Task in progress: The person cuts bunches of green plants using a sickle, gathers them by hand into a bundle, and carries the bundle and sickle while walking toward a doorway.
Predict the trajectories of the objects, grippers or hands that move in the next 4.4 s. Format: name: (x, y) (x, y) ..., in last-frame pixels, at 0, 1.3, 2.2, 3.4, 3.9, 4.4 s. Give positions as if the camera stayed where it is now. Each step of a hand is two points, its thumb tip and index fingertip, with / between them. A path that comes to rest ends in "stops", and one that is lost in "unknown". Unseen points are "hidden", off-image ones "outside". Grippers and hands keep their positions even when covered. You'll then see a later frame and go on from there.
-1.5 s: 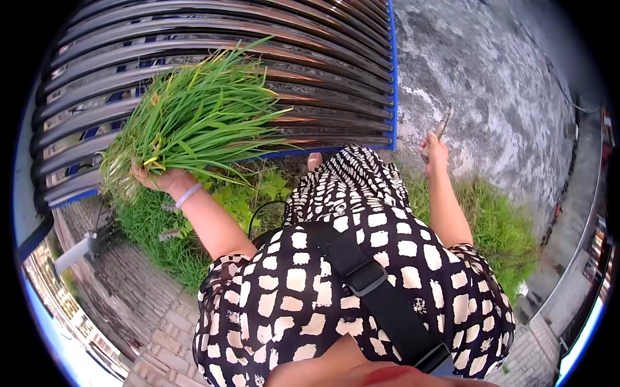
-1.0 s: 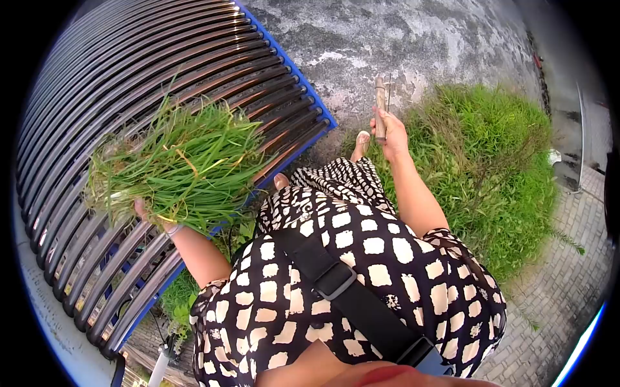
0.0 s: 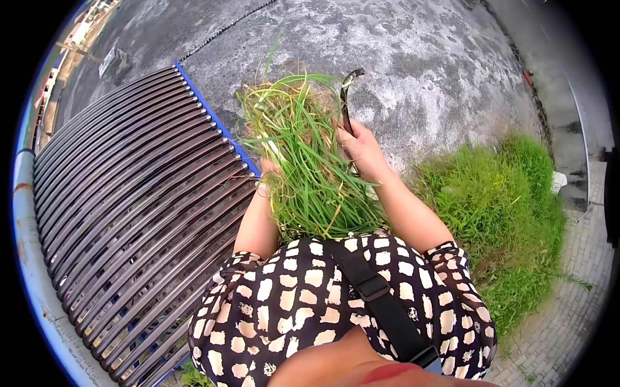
bundle of green plants: (305, 160) outside outside outside outside outside
sickle with wooden handle: (346, 114) outside outside hidden outside outside
left hand: (284, 154)/(300, 123) outside outside outside outside outside
right hand: (336, 128)/(333, 124) outside outside outside outside outside

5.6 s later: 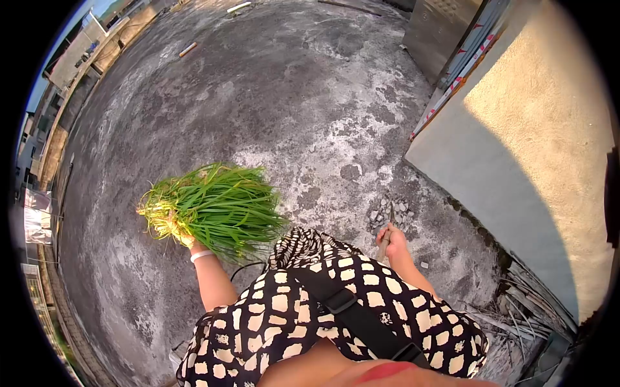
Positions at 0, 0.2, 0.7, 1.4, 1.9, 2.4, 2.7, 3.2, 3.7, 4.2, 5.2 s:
bundle of green plants: (211, 208) (232, 153) (314, 40) (360, 12) (402, 9) (419, 10) (411, 8) (404, 6) (389, 9) (386, 8) (394, 6)
sickle with wooden handle: (387, 232) (393, 192) (392, 109) (433, 67) (448, 79) (477, 78) hidden hidden hidden hidden hidden
embossed metal door: (438, 34) (438, 34) (438, 34) (438, 34) (438, 34) (438, 34) (438, 34) (438, 34) (450, 15) (458, 17) (476, 72)
left hand: (171, 214)/(174, 203) (190, 150)/(194, 143) (287, 23)/(291, 23) outside outside outside outside outside outside outside outside
right hand: (390, 224)/(387, 229) (398, 183)/(392, 188) (396, 107)/(388, 109) (436, 63)/(436, 64) (452, 78)/(452, 77) (482, 76)/(480, 80) (470, 76)/(468, 80) (449, 22)/(449, 23) (451, 4)/(452, 3) (463, 3)/(464, 3) (497, 44)/(497, 45)

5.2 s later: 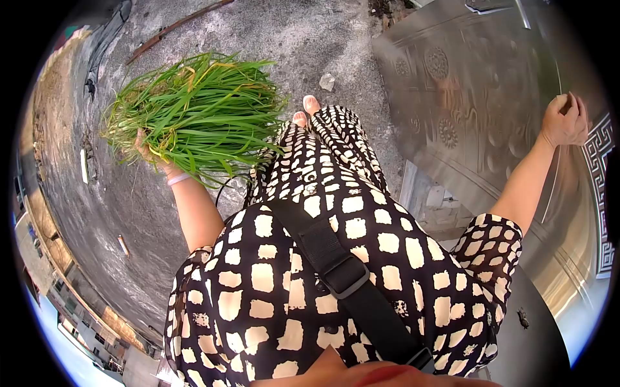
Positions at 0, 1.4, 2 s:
bundle of green plants: (194, 118) (201, 105) (203, 107)
embossed metal door: (484, 116) (469, 151) (470, 148)
left hand: (138, 137)/(144, 117) (139, 121)/(146, 103) (142, 125)/(146, 107)
right hand: (569, 93)/(569, 94) (558, 138)/(558, 142) (560, 133)/(558, 136)

